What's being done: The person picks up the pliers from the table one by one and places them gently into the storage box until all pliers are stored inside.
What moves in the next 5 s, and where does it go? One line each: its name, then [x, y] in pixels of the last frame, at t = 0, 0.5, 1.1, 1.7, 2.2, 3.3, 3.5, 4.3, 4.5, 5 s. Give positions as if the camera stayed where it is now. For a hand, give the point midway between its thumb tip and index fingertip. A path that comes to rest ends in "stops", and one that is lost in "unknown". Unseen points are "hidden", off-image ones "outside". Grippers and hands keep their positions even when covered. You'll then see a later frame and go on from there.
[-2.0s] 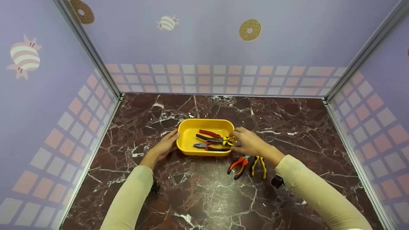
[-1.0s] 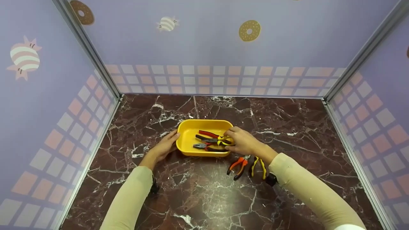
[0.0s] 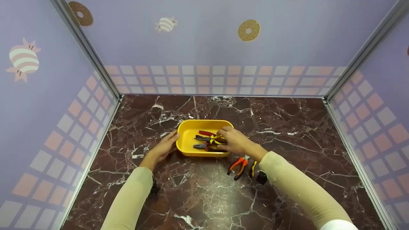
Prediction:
right hand: [214, 139] [214, 139] [212, 139] [212, 140] [211, 140] [215, 135] [217, 135] [224, 137] [225, 139] [227, 143]

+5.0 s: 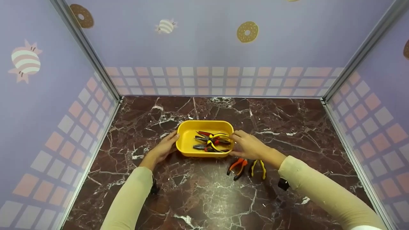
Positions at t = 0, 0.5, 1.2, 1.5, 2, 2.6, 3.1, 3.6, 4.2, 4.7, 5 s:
right hand: [227, 143] [230, 147] [233, 153] [234, 156] [235, 165] [235, 167] [236, 167] [237, 165] [236, 163] [236, 163] [233, 160]

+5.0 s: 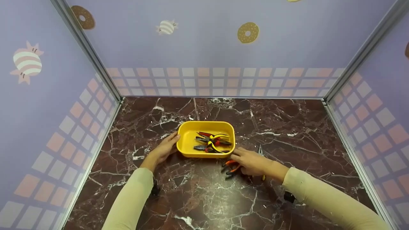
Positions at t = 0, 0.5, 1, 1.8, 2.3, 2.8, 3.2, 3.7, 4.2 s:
orange and black pliers: [234, 166] [235, 161] [236, 159] [232, 156] [228, 153] [224, 152] [220, 151] [217, 149] [213, 148]
right hand: [234, 161] [233, 155] [233, 155] [231, 152] [229, 150] [223, 149] [219, 149] [214, 147] [212, 147]

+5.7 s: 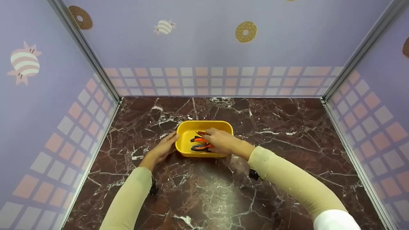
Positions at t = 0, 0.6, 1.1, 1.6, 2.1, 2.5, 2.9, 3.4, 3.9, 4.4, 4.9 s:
right hand: [204, 142] [202, 144] [200, 144] [201, 144] [201, 145] [200, 145] [201, 146] [203, 146] [202, 146] [204, 145] [212, 145]

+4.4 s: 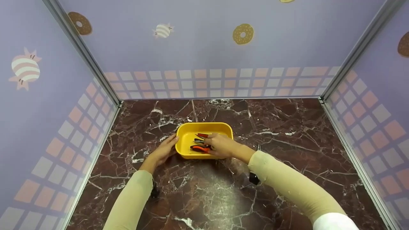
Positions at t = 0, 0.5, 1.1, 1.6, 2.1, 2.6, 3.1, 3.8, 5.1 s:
yellow and black long-nose pliers: [258, 149] [258, 149] [258, 149] [258, 149] [258, 149] [258, 149] [258, 149] [257, 162] [252, 162]
right hand: [204, 146] [212, 147] [219, 148] [225, 149] [230, 149] [241, 151] [248, 154] [257, 160] [250, 160]

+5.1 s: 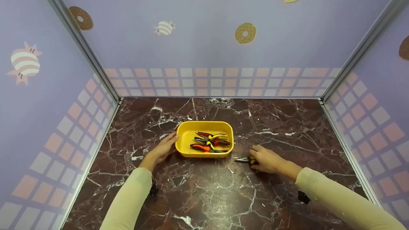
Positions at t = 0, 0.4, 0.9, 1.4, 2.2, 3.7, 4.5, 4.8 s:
yellow and black long-nose pliers: [252, 161] [254, 160] [254, 160] [254, 159] [254, 149] [255, 135] [248, 128] [244, 127]
right hand: [250, 160] [253, 159] [258, 159] [259, 159] [260, 149] [261, 136] [253, 129] [248, 129]

